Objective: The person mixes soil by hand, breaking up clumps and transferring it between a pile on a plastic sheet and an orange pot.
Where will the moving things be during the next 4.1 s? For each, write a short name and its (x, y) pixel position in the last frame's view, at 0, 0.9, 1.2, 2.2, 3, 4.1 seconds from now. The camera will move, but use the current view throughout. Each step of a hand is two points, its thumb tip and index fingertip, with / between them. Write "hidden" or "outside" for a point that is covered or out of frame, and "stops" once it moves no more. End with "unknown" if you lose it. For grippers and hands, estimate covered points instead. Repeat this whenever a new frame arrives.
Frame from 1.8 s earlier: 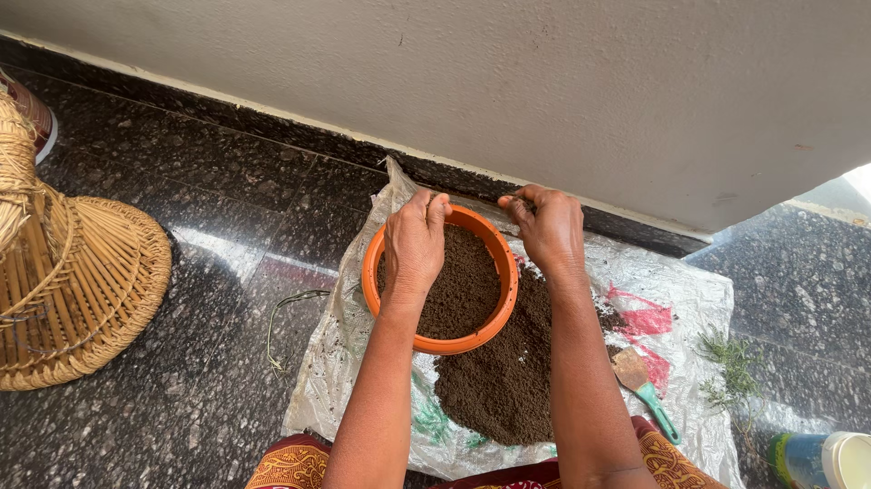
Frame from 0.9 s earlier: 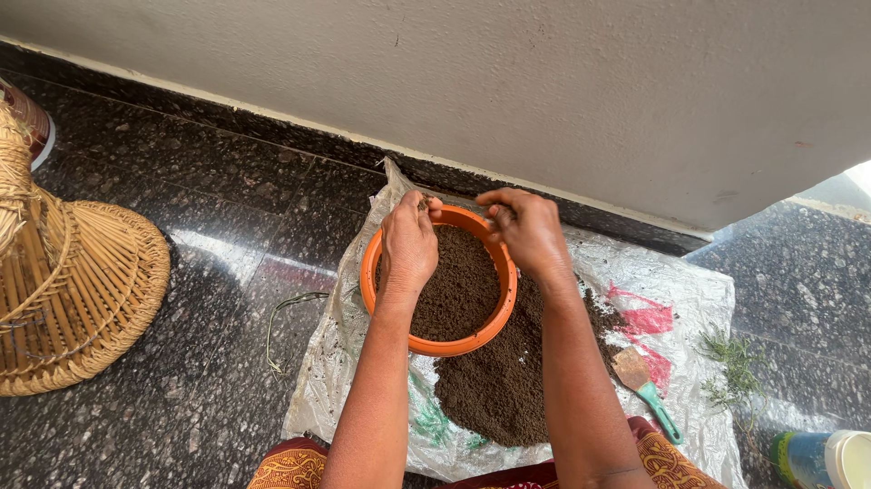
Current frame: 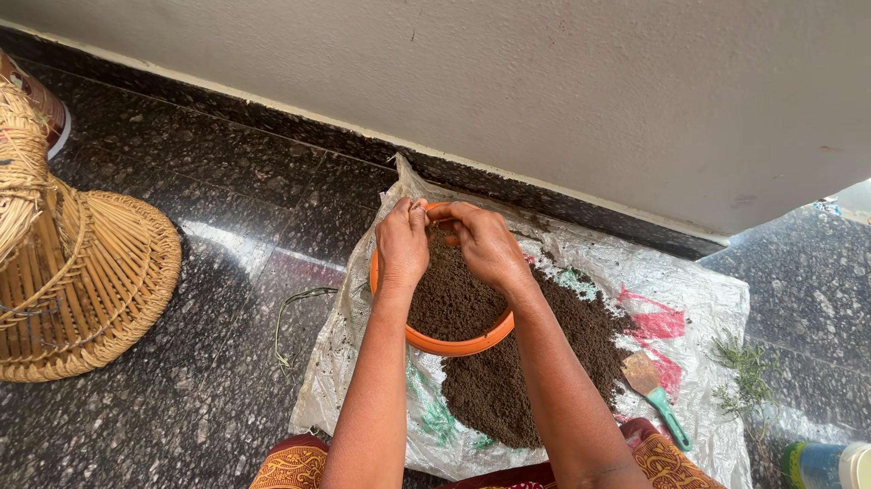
dark brown soil: (450, 288) (445, 280) (446, 277) (454, 273) (456, 281) (512, 384)
left hand: (422, 204)/(423, 217) (414, 218)/(415, 214) (411, 223)/(417, 218) (423, 260)/(424, 219) (433, 272)/(436, 249) (503, 399)/(501, 358)
right hand: (456, 221)/(430, 210) (435, 270)/(441, 233) (427, 307)/(414, 306) (452, 325)/(447, 322) (559, 260)/(555, 254) (505, 377)/(511, 359)

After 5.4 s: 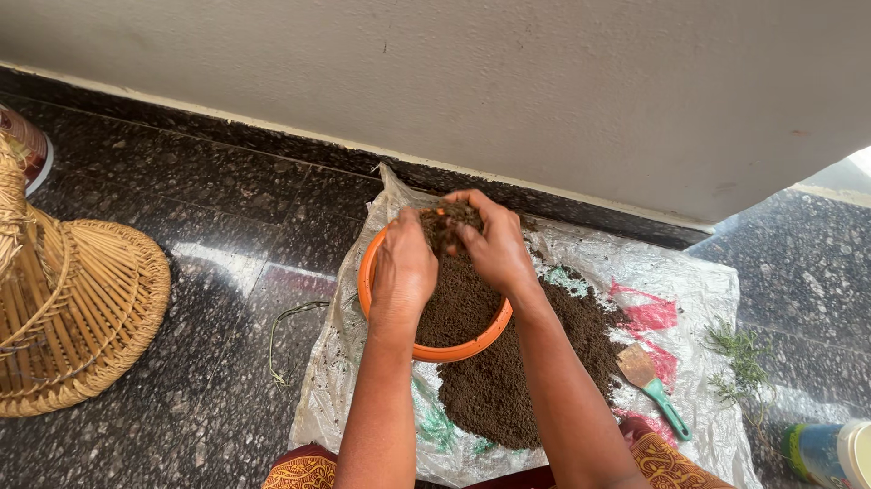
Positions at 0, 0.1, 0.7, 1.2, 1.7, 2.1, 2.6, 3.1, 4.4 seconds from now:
dark brown soil: (446, 224) (450, 216) (424, 228) (413, 235) (443, 231) (446, 289) (446, 289) (437, 288) (440, 286)
left hand: (419, 247)/(412, 225) (411, 239)/(403, 221) (404, 231)/(396, 210) (401, 230)/(395, 217) (420, 227)/(419, 217) (413, 237)/(419, 219) (410, 247)/(422, 229) (406, 239)/(411, 218) (425, 283)/(442, 265)
right hand: (459, 227)/(446, 203) (453, 216)/(439, 194) (429, 230)/(417, 211) (425, 244)/(407, 232) (472, 218)/(460, 206) (499, 208)/(485, 202) (461, 269)/(443, 260) (430, 284)/(426, 268) (456, 315)/(441, 322)

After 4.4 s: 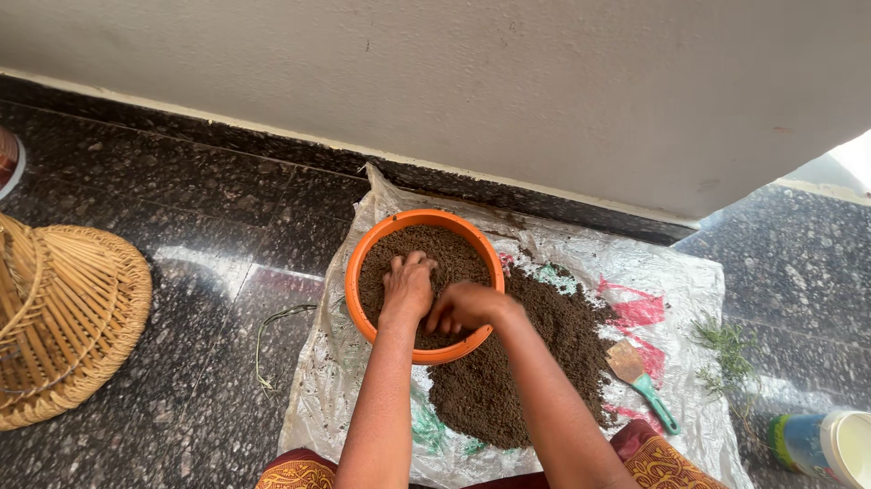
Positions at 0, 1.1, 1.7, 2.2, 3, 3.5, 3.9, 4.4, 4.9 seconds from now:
dark brown soil: (431, 285) (438, 284) (426, 284) (442, 295) (526, 373) (523, 378) (558, 330) (592, 296) (521, 262)
left hand: (416, 282)/(433, 264) (398, 244)/(416, 215) (448, 322)/(441, 284) (455, 323)/(452, 281) (525, 426)/(522, 370) (519, 384)/(520, 359) (543, 354)/(546, 324) (568, 330)/(561, 283) (501, 287)/(498, 277)
right hand: (448, 314)/(433, 322) (485, 248)/(458, 221) (463, 294)/(457, 300) (512, 298)/(479, 281) (531, 376)/(523, 344) (519, 376)/(520, 371) (564, 347)/(551, 332) (607, 316)/(592, 299) (530, 278)/(523, 264)

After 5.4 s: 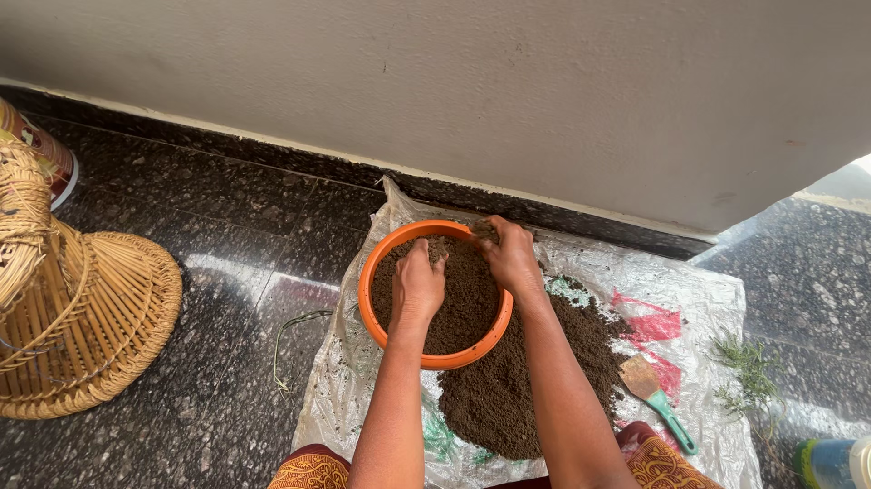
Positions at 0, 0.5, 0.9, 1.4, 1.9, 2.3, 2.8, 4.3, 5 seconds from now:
dark brown soil: (461, 242) (427, 243) (419, 240) (419, 245) (420, 243) (421, 244) (422, 246) (444, 294) (431, 295)
left hand: (439, 260)/(422, 241) (412, 259)/(410, 247) (409, 255)/(396, 244) (399, 266)/(402, 253) (398, 264)/(402, 252) (403, 260)/(403, 248) (406, 261)/(407, 246) (426, 286)/(438, 268) (399, 266)/(399, 257)
right hand: (480, 240)/(478, 226) (441, 237)/(433, 224) (430, 233)/(415, 216) (441, 215)/(429, 201) (445, 214)/(426, 203) (440, 227)/(423, 222) (442, 228)/(426, 220) (466, 311)/(463, 310) (431, 291)/(431, 256)

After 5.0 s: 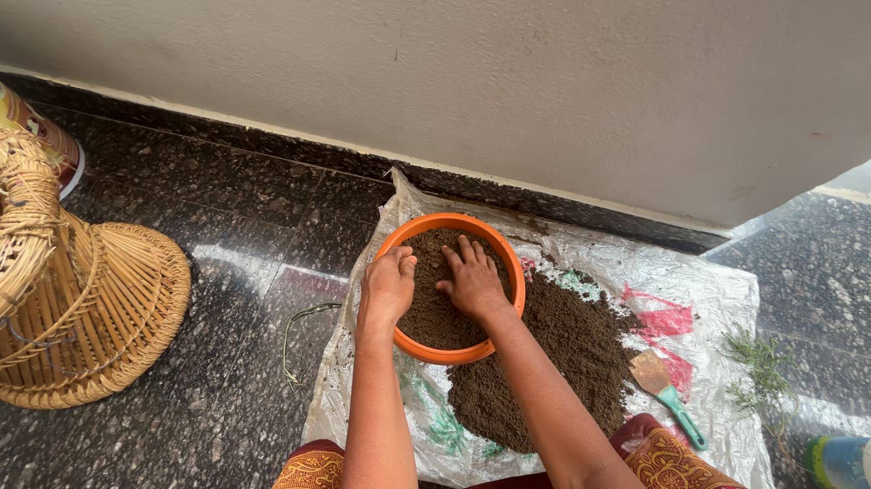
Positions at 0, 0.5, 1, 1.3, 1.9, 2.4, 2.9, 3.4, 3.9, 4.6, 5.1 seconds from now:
dark brown soil: (442, 289) (442, 291) (446, 289) (452, 288) (544, 341) (523, 344) (563, 328) (575, 291) (484, 247) (451, 236) (426, 245)
left hand: (412, 260)/(410, 251) (412, 261)/(409, 255) (446, 274)/(438, 265) (478, 304)/(469, 294) (552, 391)/(548, 351) (518, 378)/(512, 326) (576, 344)/(568, 316) (550, 319)/(560, 287) (463, 264)/(446, 230) (427, 256)/(422, 226) (413, 253)/(411, 237)
right hand: (442, 286)/(442, 250) (425, 284)/(431, 242) (455, 320)/(445, 325) (539, 283)/(518, 270) (544, 312)/(552, 284) (528, 359)/(528, 326) (579, 346)/(560, 323) (580, 313)/(564, 275) (494, 262)/(489, 226) (439, 241)/(436, 223) (412, 246)/(420, 242)

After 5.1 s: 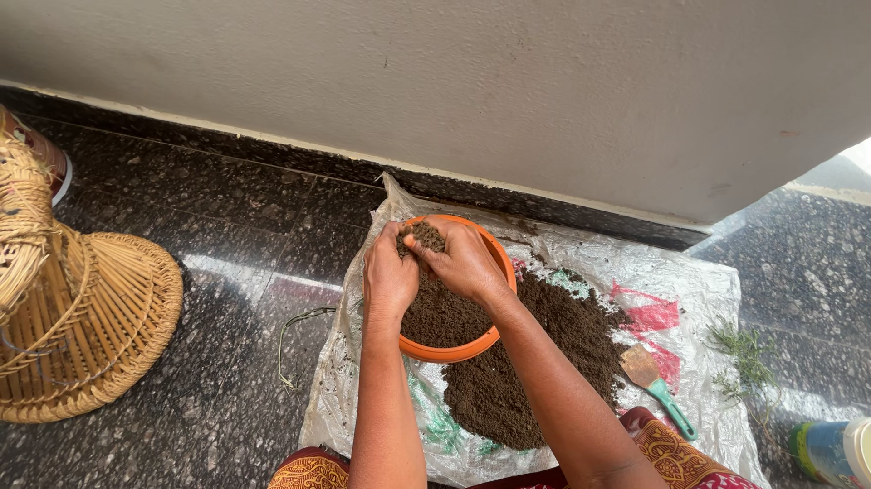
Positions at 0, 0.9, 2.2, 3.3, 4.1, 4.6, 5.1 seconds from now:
dark brown soil: (422, 239) (429, 231) (445, 287) stops
left hand: (410, 248)/(407, 233) (397, 261)/(404, 234) (416, 223)/(416, 235) (413, 234)/(418, 229) (424, 293)/(426, 262) (443, 322)/(436, 300) (434, 281)/(440, 259)
right hand: (408, 240)/(416, 237) (450, 212)/(432, 197) (479, 203)/(460, 197) (452, 222)/(432, 217) (452, 289)/(434, 290) (444, 292)/(424, 265) (470, 300)/(448, 293)

